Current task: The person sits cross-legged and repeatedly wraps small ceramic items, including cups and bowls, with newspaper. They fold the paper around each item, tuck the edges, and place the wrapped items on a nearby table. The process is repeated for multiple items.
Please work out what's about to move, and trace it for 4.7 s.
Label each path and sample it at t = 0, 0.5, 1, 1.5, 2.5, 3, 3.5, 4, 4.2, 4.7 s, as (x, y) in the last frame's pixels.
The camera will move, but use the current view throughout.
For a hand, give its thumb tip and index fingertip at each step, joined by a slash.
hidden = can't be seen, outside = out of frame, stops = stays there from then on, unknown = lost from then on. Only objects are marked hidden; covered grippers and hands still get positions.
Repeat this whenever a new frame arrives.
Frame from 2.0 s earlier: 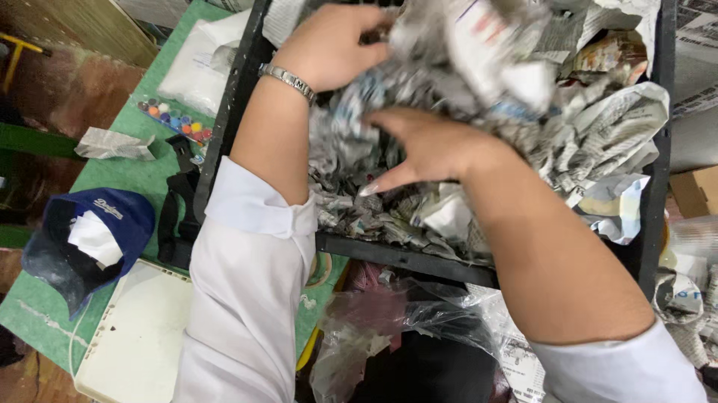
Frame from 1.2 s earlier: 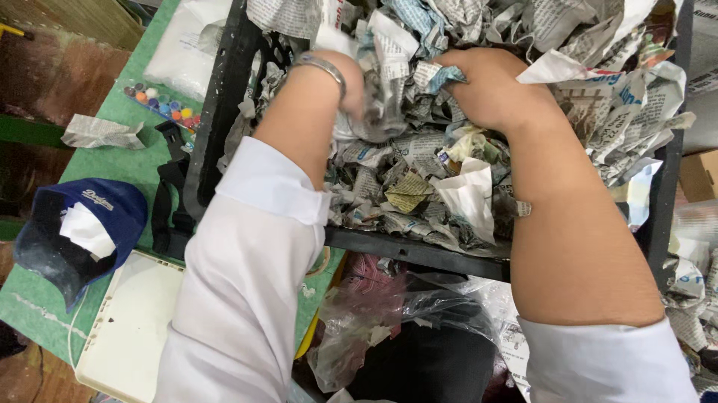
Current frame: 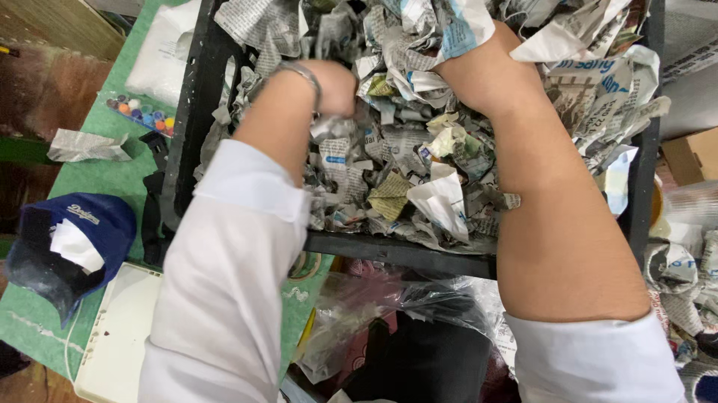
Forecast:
newspaper strip with blue panel: hidden (314, 90) (357, 68) outside (384, 23) outside outside (346, 130) (348, 170) (351, 220)
bunch of crumpled newspaper scraps: (404, 84) (417, 80) (451, 95) (427, 93) (467, 83) (495, 36) (494, 29) (426, 72) stops
left hand: (353, 116)/(335, 113) (337, 6)/(337, 14) outside outside outside outside outside (347, 56)/(352, 25) (362, 185)/(372, 168) (368, 246)/(373, 235)
right hand: (438, 58)/(461, 35) (453, 45)/(466, 25) (376, 109)/(395, 9) outside outside (398, 117)/(389, 63) (409, 158)/(440, 100) outside outside outside

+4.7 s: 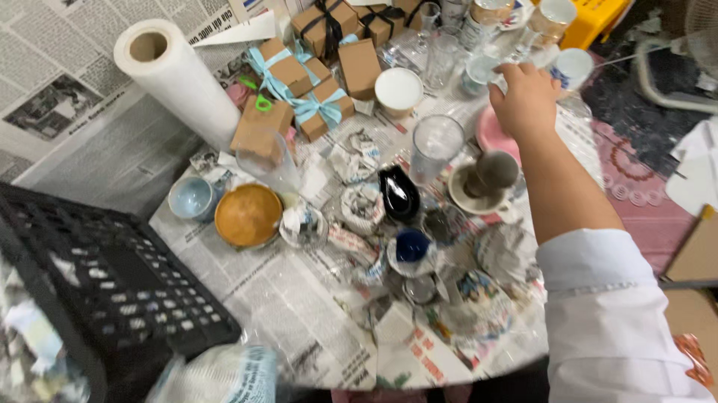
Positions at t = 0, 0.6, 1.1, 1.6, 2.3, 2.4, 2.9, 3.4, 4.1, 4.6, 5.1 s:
newspaper strip with blue panel: (222, 378) (228, 380) (294, 370) (276, 395) outside outside outside outside outside outside outside
small clear stemmed glass: (521, 47) (518, 50) (548, 235) outside outside outside outside outside outside outside outside
left hand: (260, 374)/(256, 362) (270, 384)/(266, 377) outside/(267, 401) outside outside outside outside outside outside outside outside
right hand: (492, 89)/(500, 71) (507, 62)/(514, 61) (561, 231)/(561, 244) outside outside outside outside outside outside (310, 384)/(313, 347) outside

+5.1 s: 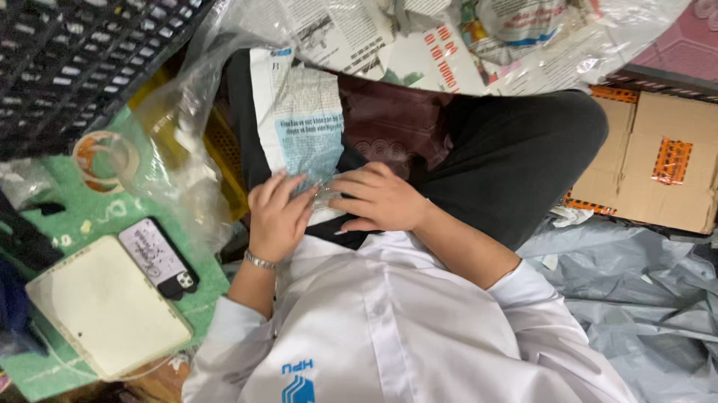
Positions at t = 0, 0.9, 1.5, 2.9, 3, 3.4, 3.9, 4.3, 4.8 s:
newspaper strip with blue panel: (303, 129) (304, 154) (300, 148) (302, 155) (300, 156) (307, 139) (305, 134) (306, 135) (303, 118)
left hand: (312, 205)/(315, 188) (337, 225)/(324, 195) (309, 175)/(296, 161) (320, 192)/(315, 176) (321, 189)/(316, 174) (315, 168)/(308, 169) (311, 163)/(309, 148) (317, 172)/(305, 157) (311, 141)/(304, 142)
right hand: (347, 226)/(336, 197) (354, 197)/(354, 191) (340, 163)/(345, 153) (340, 170)/(330, 159) (343, 172)/(332, 155) (339, 180)/(329, 141) (346, 170)/(335, 135) (340, 161)/(330, 129) (333, 158)/(328, 132)

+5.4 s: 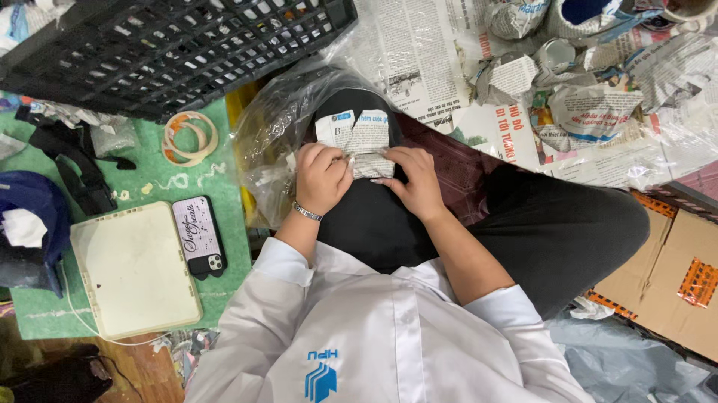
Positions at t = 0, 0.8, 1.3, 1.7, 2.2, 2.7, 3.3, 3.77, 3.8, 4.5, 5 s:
newspaper strip with blue panel: (359, 146) (367, 164) (364, 154) (359, 150) (402, 179) (419, 214) (421, 220) (434, 188) (435, 188) (452, 125) (469, 63)
left hand: (352, 165)/(345, 166) (356, 181)/(362, 173) (354, 123)/(343, 92) (345, 116)/(343, 93) (382, 168)/(386, 159) (407, 251)/(417, 231) (421, 248)/(417, 244) (421, 204)/(430, 171) (421, 207)/(430, 174) (444, 135)/(455, 130) (457, 36)/(456, 36)
right hand: (378, 183)/(384, 153) (374, 200)/(381, 170) (364, 183)/(372, 131) (364, 168)/(364, 140) (413, 149)/(405, 162) (422, 231)/(416, 190) (421, 210)/(425, 208) (451, 168)/(447, 170) (453, 168)/(446, 169) (483, 103)/(481, 102) (504, 16)/(506, 31)

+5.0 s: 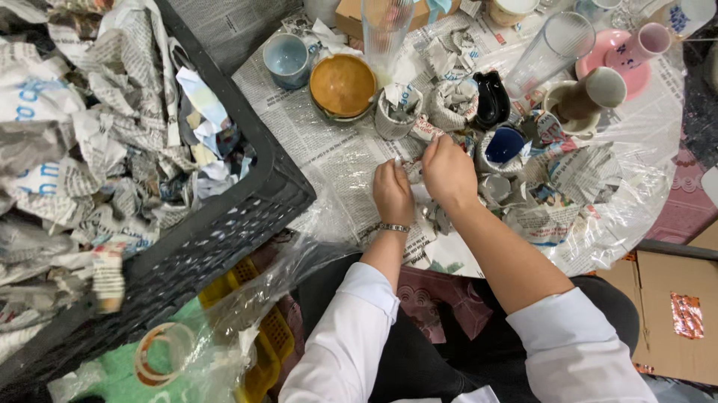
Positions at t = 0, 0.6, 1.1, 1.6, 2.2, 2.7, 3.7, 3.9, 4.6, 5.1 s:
newspaper strip with blue panel: (417, 181) (420, 151) (435, 154) (427, 151) hidden hidden hidden hidden hidden hidden
bunch of crumpled newspaper scraps: (95, 146) (95, 146) (95, 146) (95, 146) (71, 162) (119, 140) (123, 120) (118, 123) (124, 127) (136, 138)
left hand: (400, 161)/(398, 159) (429, 170)/(411, 143) (438, 174)/(425, 148) (438, 198)/(419, 171) (237, 146)/(194, 47) (136, 119)/(127, 107) outside outside (15, 79)/outside (173, 164)/(144, 133)
right hand: (434, 140)/(439, 148) (419, 126)/(438, 123) (442, 163)/(449, 140) (440, 167)/(453, 119) (339, 152)/(311, 105) outside outside (144, 41)/outside outside (151, 145)/(71, 137)

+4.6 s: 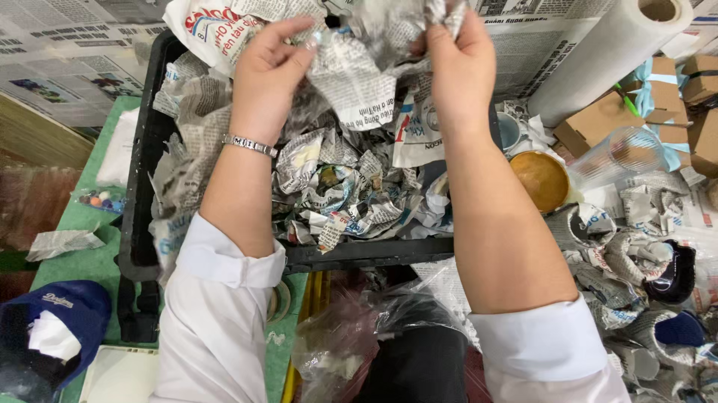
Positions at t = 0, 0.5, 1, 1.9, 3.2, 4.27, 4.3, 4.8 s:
bunch of crumpled newspaper scraps: (342, 118) (336, 125) (356, 139) (347, 131) (348, 112) (358, 91) (358, 91) (349, 101)
left hand: (311, 54)/(310, 25) (343, 157)/(337, 122) (316, 174)/(326, 117) (324, 71)/(322, 45) (325, 110)/(310, 102) (275, 41)/(270, 20) (276, 39)/(269, 21) (253, 19)/(243, 22)
right hand: (434, 18)/outside (362, 145)/(320, 111) (411, 127)/(408, 90) (352, 152)/(336, 72) (366, 135)/(383, 61) (472, 12)/(464, 2) (480, 12)/(472, 1) (394, 56)/(417, 22)

